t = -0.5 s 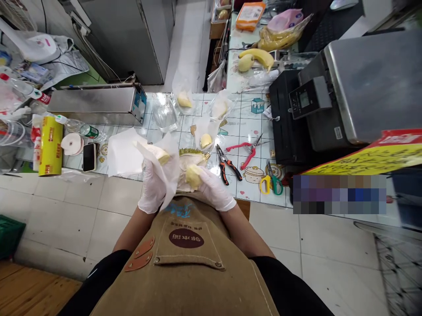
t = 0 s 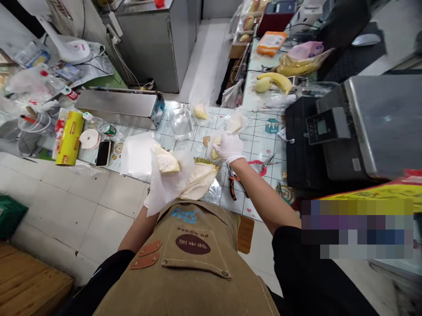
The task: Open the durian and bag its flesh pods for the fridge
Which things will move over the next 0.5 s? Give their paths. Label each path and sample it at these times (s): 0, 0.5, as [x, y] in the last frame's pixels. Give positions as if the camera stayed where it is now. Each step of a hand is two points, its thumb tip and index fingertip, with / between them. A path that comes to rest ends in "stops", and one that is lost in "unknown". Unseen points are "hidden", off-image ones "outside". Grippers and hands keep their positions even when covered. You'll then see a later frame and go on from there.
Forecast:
right hand: [213, 144]/[221, 138] [177, 164]/[179, 154]

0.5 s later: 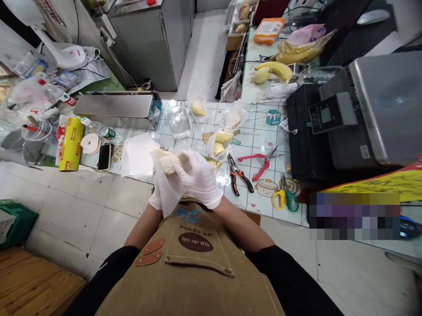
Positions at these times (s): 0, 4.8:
spiky durian husk section: [203, 169] [194, 178]
large pale durian pod: [169, 162] outside
white wrapping paper sheet: [166, 183] outside
left hand: [160, 158]/[177, 150] [179, 177]/[172, 167]
right hand: [176, 164]/[178, 154] outside

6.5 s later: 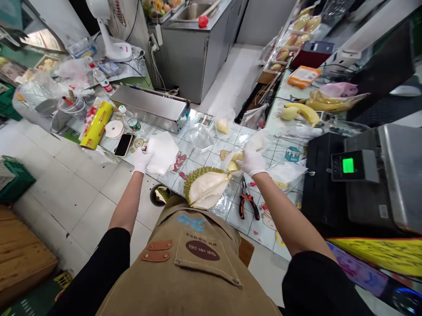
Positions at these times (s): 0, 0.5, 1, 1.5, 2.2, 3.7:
slim yellow durian pod: [237, 157] [238, 158] [236, 160] [235, 158] [236, 158] [200, 138]
white wrapping paper sheet: [160, 152] [154, 142] [157, 142] [161, 146] [170, 148] [202, 132]
left hand: [153, 153]/[147, 150] [145, 146]/[142, 146] [146, 143]/[143, 147] [151, 147]/[147, 150] [160, 150]/[156, 153] [201, 133]/[196, 131]
right hand: [237, 161]/[243, 156] [237, 161]/[241, 154] [234, 159]/[241, 153] [233, 160]/[243, 155] [232, 161]/[240, 157] [209, 136]/[210, 138]

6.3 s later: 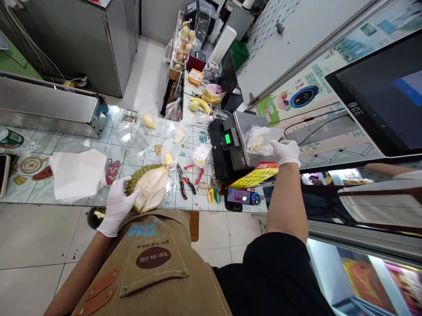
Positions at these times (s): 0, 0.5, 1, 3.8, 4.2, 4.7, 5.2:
spiky durian husk section: [149, 187] [147, 187] [141, 185] [151, 176] [149, 179] [144, 181] [138, 182]
left hand: [138, 187]/[131, 178] [131, 192]/[126, 183] [124, 197]/[119, 191] [140, 187]/[135, 185] [138, 193]/[135, 189] [133, 195]/[133, 191] unknown
right hand: [272, 141]/[279, 140] [187, 175]/[187, 174] [153, 192]/[157, 189] [122, 190]/[126, 187] [159, 186]/[164, 183] [153, 181]/[159, 187] [149, 181]/[154, 178]

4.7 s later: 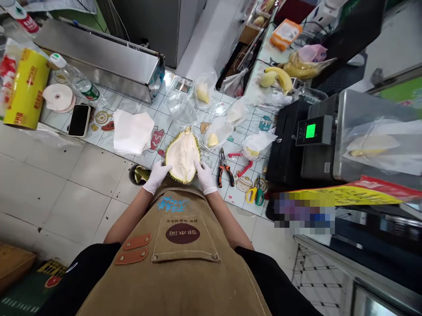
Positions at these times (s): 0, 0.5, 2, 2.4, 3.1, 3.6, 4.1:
black and orange pliers: [224, 168] [224, 168] [224, 168] [220, 163] [216, 175] [218, 173] [219, 172]
right hand: [193, 159]/[196, 167] [189, 158]/[193, 156] [178, 161]/[186, 141] [214, 171]/[227, 164] [217, 180]/[221, 178] [221, 177]/[224, 175] [222, 176]/[226, 173]

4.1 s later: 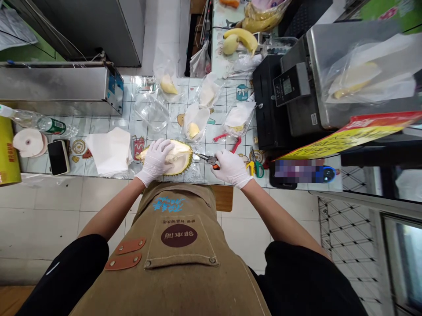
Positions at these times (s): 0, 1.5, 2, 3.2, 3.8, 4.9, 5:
right hand: [213, 165]/[217, 160] [218, 166]/[220, 158] [219, 163]/[220, 158] [224, 162]/[223, 156] [220, 163]/[218, 157] [214, 164]/[213, 161] [214, 164]/[213, 161]

